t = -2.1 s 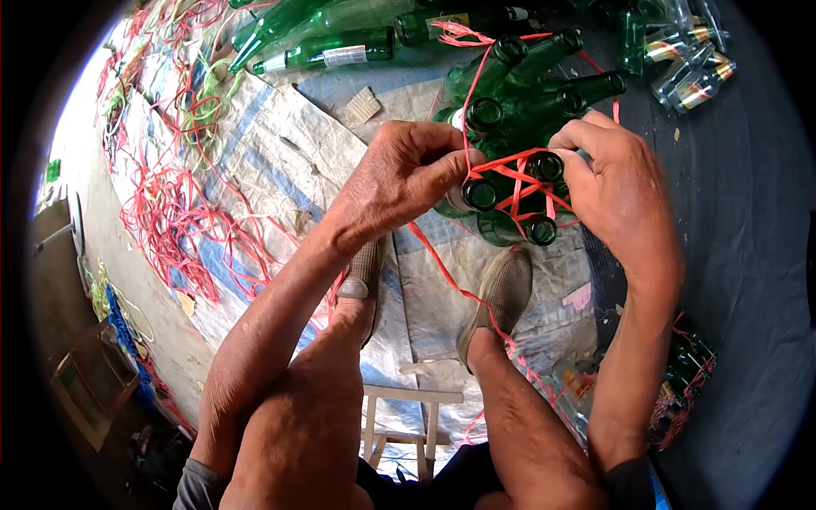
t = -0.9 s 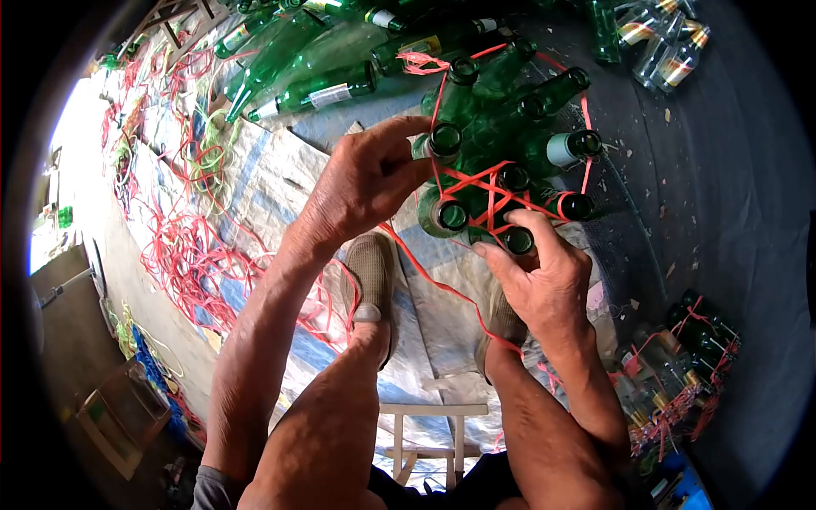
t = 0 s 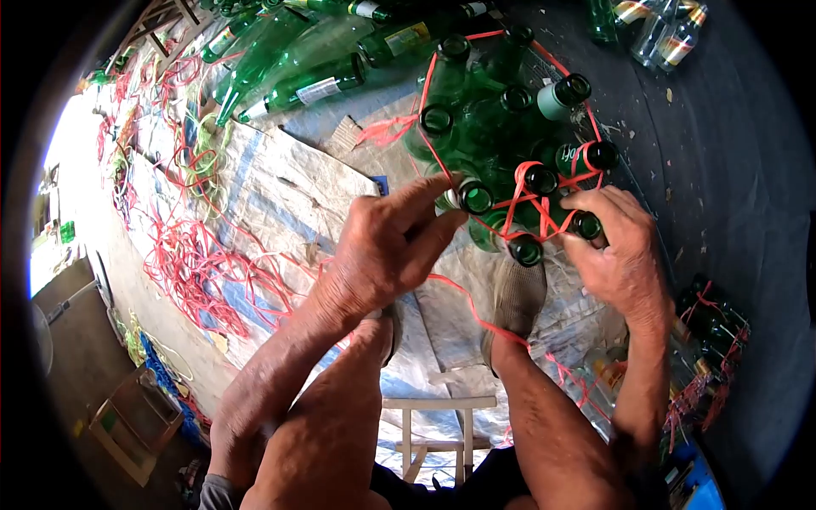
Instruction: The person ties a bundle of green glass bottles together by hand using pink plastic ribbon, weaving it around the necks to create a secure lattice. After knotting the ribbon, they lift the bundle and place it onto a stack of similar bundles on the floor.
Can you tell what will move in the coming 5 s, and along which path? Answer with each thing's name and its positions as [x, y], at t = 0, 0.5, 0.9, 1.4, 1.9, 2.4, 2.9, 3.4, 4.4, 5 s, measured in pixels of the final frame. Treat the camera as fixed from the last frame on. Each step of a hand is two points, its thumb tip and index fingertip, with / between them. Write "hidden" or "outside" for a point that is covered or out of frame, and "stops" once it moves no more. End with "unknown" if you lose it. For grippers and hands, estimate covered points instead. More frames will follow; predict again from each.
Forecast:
bundle of green glass bottles: [505, 143] [516, 146] [515, 149] [515, 150] [529, 154] [555, 135] [541, 157] [526, 160] [497, 143] [471, 135]
pink plastic tying ribbon: [510, 201] [534, 216] [531, 215] [526, 217] [529, 220] [543, 213] [530, 219] [521, 219] [471, 203] [464, 205]
left hand: [449, 221]/[457, 177] [471, 247]/[478, 203] [473, 242]/[474, 202] [469, 243]/[468, 212] [480, 251]/[471, 248] [528, 197]/[516, 192] [492, 178]/[484, 180] [463, 202]/[464, 191] [450, 213]/[447, 204] [452, 205]/[450, 206]
right hand: [569, 231]/[574, 203] [602, 228]/[597, 200] [596, 240]/[596, 191] [538, 251]/[556, 187] [532, 241]/[555, 186] [535, 235]/[555, 186] [537, 243]/[552, 188] [538, 242]/[550, 188] [530, 242]/[542, 184] [565, 223]/[565, 178]

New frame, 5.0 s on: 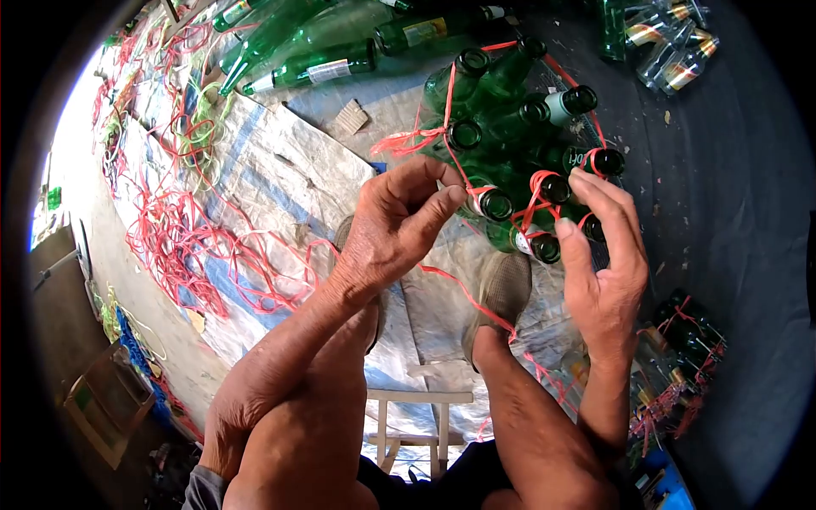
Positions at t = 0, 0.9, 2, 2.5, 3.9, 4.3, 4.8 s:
pink plastic tying ribbon: [474, 195] [473, 185] [488, 176] [501, 169] [505, 153] [499, 153] [494, 152]
left hand: [464, 194]/[460, 195] [462, 178]/[451, 184] [474, 173]/[454, 189] [477, 173]/[463, 188] [482, 172]/[488, 170] [486, 169]/[490, 171] [467, 175]/[466, 174]
right hand: [569, 221]/[575, 180] [532, 181]/[496, 161] [521, 176]/[530, 168] [550, 156]/[563, 150] [562, 89]/[564, 84] [541, 80]/[542, 80] [549, 88]/[548, 80]

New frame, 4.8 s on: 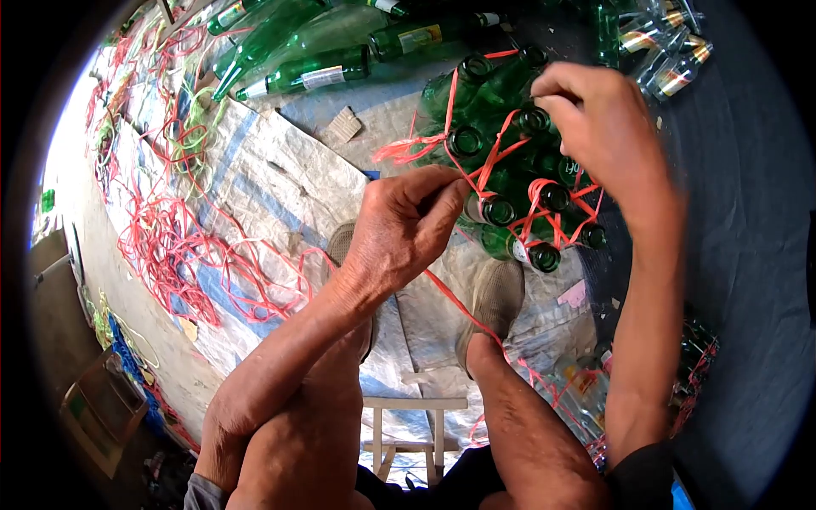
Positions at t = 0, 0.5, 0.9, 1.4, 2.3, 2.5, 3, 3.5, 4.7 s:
bundle of green glass bottles: [510, 153] [506, 148] [502, 145] [511, 135] [500, 138] [500, 140] [503, 146] [511, 158] [518, 170]
pink plastic tying ribbon: [491, 163] [486, 160] [485, 159] [501, 156] [483, 159] [482, 158] [479, 149] [476, 162] [506, 247]
left hand: [463, 186]/[462, 185] [450, 184]/[451, 175] [436, 180]/[436, 172] [461, 158]/[462, 155] [463, 104]/[457, 98] [454, 116]/[447, 112] [439, 109]/[428, 106] [445, 110]/[442, 131] [494, 254]/[489, 269]
right hand: [546, 99]/[545, 91] [483, 205]/[541, 126] [488, 186]/[534, 119] [487, 180]/[534, 122] [485, 186]/[531, 126] [486, 189]/[530, 124] [512, 246]/[557, 193] [523, 272]/[553, 238] [609, 219]/[612, 193]

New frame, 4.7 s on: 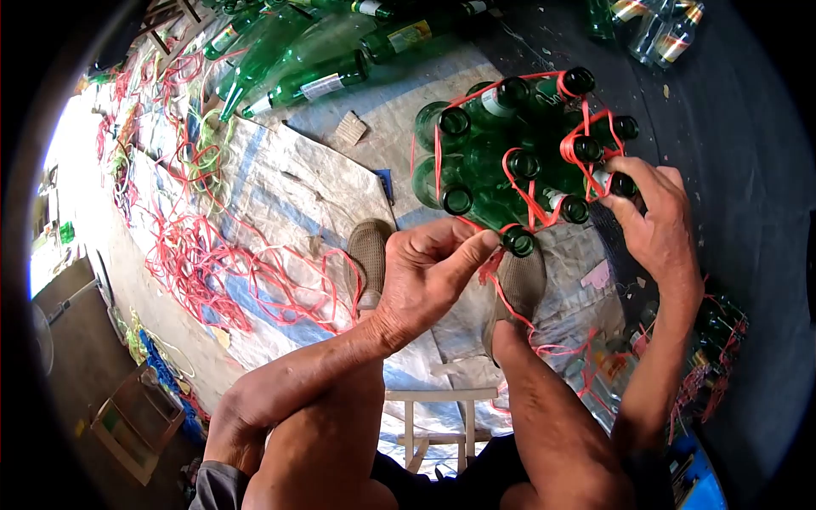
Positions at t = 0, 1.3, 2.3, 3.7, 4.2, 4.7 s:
pink plastic tying ribbon: [507, 231] [498, 228] [481, 216] [511, 202] [511, 196] [499, 193]
left hand: [495, 239]/[493, 254] [486, 228]/[484, 233] [474, 205]/[463, 222] [481, 214]/[479, 217] [481, 216]/[475, 224] [484, 215]/[482, 221]
right hand: [615, 193]/[614, 166] [544, 233]/[511, 211] [538, 218]/[491, 209] [559, 159]/[574, 156] [552, 137]/[551, 132] [532, 125]/[538, 124]

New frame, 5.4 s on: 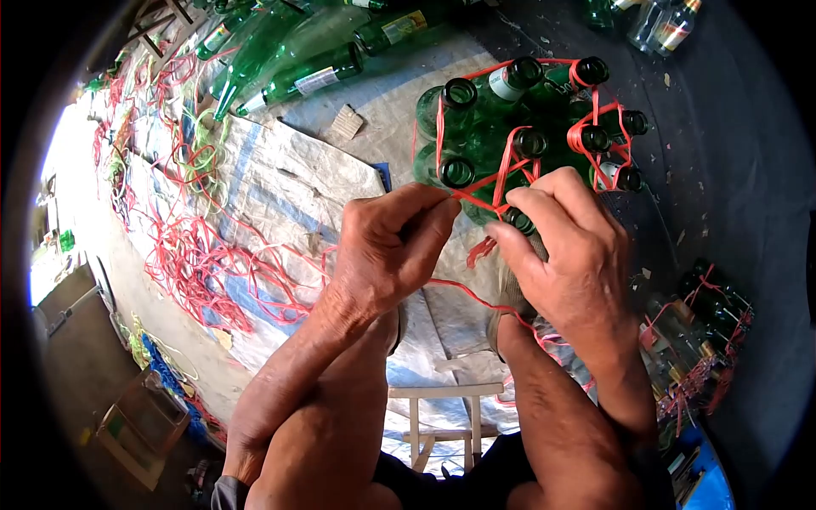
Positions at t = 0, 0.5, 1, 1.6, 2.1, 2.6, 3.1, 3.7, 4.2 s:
bundle of green glass bottles: [520, 138] [522, 137] [534, 133] [526, 132] [529, 137] [527, 137] [535, 142] [538, 135] [527, 134]
pink plastic tying ribbon: [495, 181] [495, 181] [503, 176] [495, 178] [492, 175] [498, 180] [546, 226] [542, 228] [536, 229]
left hand: [450, 211]/[446, 207] [441, 213]/[439, 209] [471, 143]/[458, 139] [448, 140]/[435, 135] [446, 143]/[439, 149] [448, 150]/[442, 157] [518, 241]/[510, 251] [527, 241]/[530, 236] [520, 229]/[517, 232]
right hand: [505, 232]/[524, 209] [508, 215]/[522, 214] [503, 213]/[513, 200] [500, 219]/[512, 206] [487, 231]/[516, 193] [503, 221]/[522, 195] [598, 217]/[595, 188] [610, 218]/[608, 172] [590, 210]/[561, 187]

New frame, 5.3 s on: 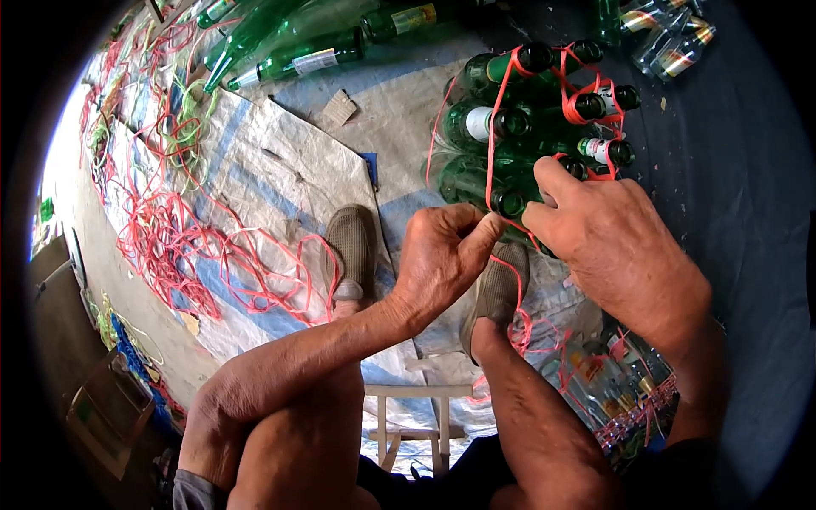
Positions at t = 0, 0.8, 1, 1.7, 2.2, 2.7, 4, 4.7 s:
bundle of green glass bottles: [529, 138] [529, 138] [529, 138] [529, 138] [529, 138] [529, 138] [531, 139] [545, 128]
pink plastic tying ribbon: [514, 224] [543, 222] [548, 219] [552, 207] [553, 201] [540, 198] [530, 200] [554, 195]
left hand: [499, 220]/[476, 245] [517, 227]/[496, 243] [513, 231]/[501, 237] [519, 235]/[510, 230] [522, 234]/[514, 234] [514, 232]/[512, 230] [471, 232]/[471, 227] [516, 202]/[505, 205]
right hand: [568, 229]/[559, 225] [585, 212]/[600, 207] [592, 201]/[610, 200] [606, 167]/[606, 160] [591, 147]/[591, 137] [578, 131]/[570, 125] [539, 218]/[561, 143] [545, 220]/[568, 149]

